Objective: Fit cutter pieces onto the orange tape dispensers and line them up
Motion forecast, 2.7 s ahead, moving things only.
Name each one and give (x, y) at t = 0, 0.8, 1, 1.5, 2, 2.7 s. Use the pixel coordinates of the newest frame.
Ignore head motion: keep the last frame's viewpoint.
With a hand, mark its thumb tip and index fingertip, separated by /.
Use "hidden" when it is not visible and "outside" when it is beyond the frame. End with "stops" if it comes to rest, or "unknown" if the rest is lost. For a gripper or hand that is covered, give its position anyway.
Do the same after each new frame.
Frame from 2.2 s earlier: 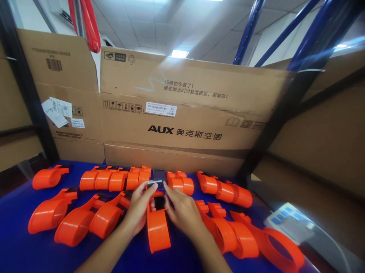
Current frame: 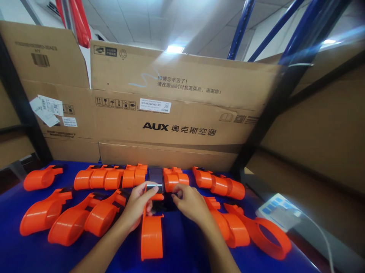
orange tape dispenser: (152, 234) (153, 232) (150, 232) (132, 217) (137, 219) (153, 230)
black cutter piece: (154, 187) (157, 187) (159, 189) (157, 196) (156, 198) hidden
left hand: (158, 186)/(158, 185) (156, 183)/(158, 186) (154, 180)/(156, 184) (132, 173)/(137, 176) (136, 173)/(143, 177) (157, 188)/(157, 183)
right hand: (175, 194)/(174, 193) (163, 192)/(158, 186) (162, 193)/(158, 187) (163, 196)/(162, 193) (160, 200)/(158, 197) (163, 185)/(162, 186)

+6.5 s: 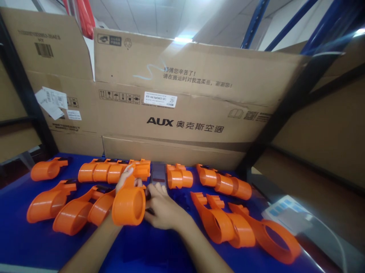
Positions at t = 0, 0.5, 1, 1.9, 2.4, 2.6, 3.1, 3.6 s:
orange tape dispenser: hidden (150, 194) (201, 160) (200, 179) stops
orange tape dispenser: (208, 177) (208, 177) (208, 177) (208, 177) (212, 179) (211, 174) (206, 174) (144, 213)
black cutter piece: hidden hidden hidden hidden hidden hidden (194, 153) (152, 166)
right hand: (141, 214)/(144, 214) (159, 194)/(156, 177) (201, 161)/(207, 157) (211, 174)/(205, 161) (209, 183)/(201, 166) (212, 184)/(204, 164) (203, 188)/(192, 159) (160, 197)/(157, 173)

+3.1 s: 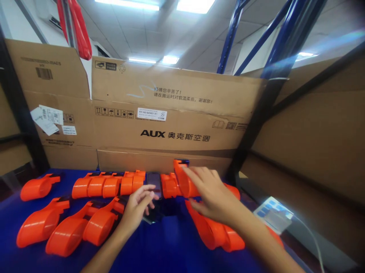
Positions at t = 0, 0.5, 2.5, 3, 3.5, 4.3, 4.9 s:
orange tape dispenser: (186, 180) (140, 216) (134, 220) (139, 222) (144, 223) (148, 234) (144, 232)
black cutter piece: (184, 162) (146, 177) (145, 180) (148, 182) (150, 184) (151, 191) (149, 190)
right hand: (193, 194)/(182, 168) (155, 206)/(151, 183) (169, 198)/(164, 191) (175, 212)/(174, 214) (171, 199)/(169, 200) (161, 201)/(157, 193) (159, 201)/(156, 190)

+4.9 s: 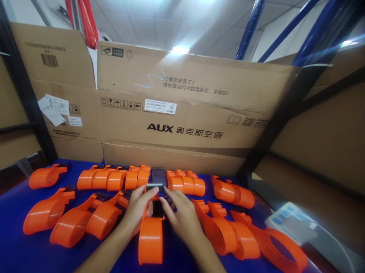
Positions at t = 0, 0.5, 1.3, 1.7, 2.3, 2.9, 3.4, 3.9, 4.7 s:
orange tape dispenser: (151, 237) (154, 232) (152, 237) (155, 242) (149, 238) (151, 237) (152, 239) (138, 229) (145, 237)
black cutter piece: (155, 187) (155, 186) (154, 188) (157, 190) (153, 186) (153, 187) (155, 188) (166, 188) (160, 204)
left hand: (158, 186)/(157, 192) (156, 185)/(157, 186) (158, 186)/(159, 188) (161, 190)/(162, 190) (155, 186)/(157, 186) (156, 186)/(157, 187) (157, 186)/(158, 188) (144, 175)/(152, 191) (151, 181)/(155, 185)
right hand: (165, 199)/(162, 188) (166, 201)/(160, 187) (166, 201)/(162, 189) (168, 201)/(164, 191) (182, 189)/(179, 189) (181, 199)/(178, 193) (176, 192)/(172, 187) (174, 193)/(171, 186) (167, 199)/(167, 204)

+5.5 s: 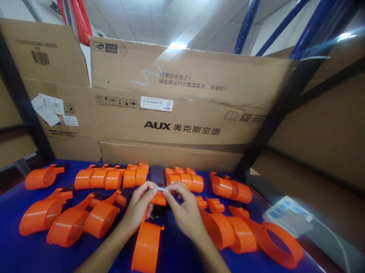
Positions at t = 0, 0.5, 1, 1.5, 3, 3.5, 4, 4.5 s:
orange tape dispenser: (147, 242) (133, 234) (123, 223) (145, 212) (212, 187) stops
orange tape dispenser: (221, 187) (221, 187) (221, 187) (221, 187) (221, 187) (223, 186) (219, 167) (146, 225)
metal cutter blade: (160, 188) (173, 183) (146, 212) hidden hidden hidden hidden hidden
left hand: (156, 186)/(158, 190) (144, 178)/(149, 184) (128, 171)/(132, 178) (132, 170)/(139, 178) (144, 178)/(150, 179) (147, 179)/(151, 179) (153, 182)/(155, 182) unknown
right hand: (165, 190)/(166, 192) (181, 183)/(180, 186) (150, 211)/(151, 214) (162, 204)/(155, 196) (220, 177)/(217, 167) (228, 196)/(216, 174) (216, 178)/(213, 153) (146, 234)/(139, 194)

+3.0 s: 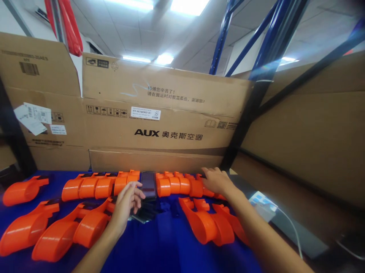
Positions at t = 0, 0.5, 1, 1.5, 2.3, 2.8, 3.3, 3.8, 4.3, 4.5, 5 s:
orange tape dispenser: (209, 191) (206, 185) (197, 168) (137, 222) (147, 224) (149, 227) (149, 227) (151, 229) (139, 224) (136, 222) (142, 227)
left hand: (135, 182)/(140, 184) (138, 183)/(142, 184) (143, 187)/(146, 186) unknown
right hand: (204, 178)/(201, 169) (211, 195)/(201, 176) (199, 179)/(196, 156) (137, 234)/(130, 197) (156, 195)/(159, 201) (159, 199)/(161, 203) (159, 198)/(161, 203) (159, 197)/(158, 203) (166, 194)/(161, 191) (169, 200)/(166, 199) (163, 197)/(161, 197)

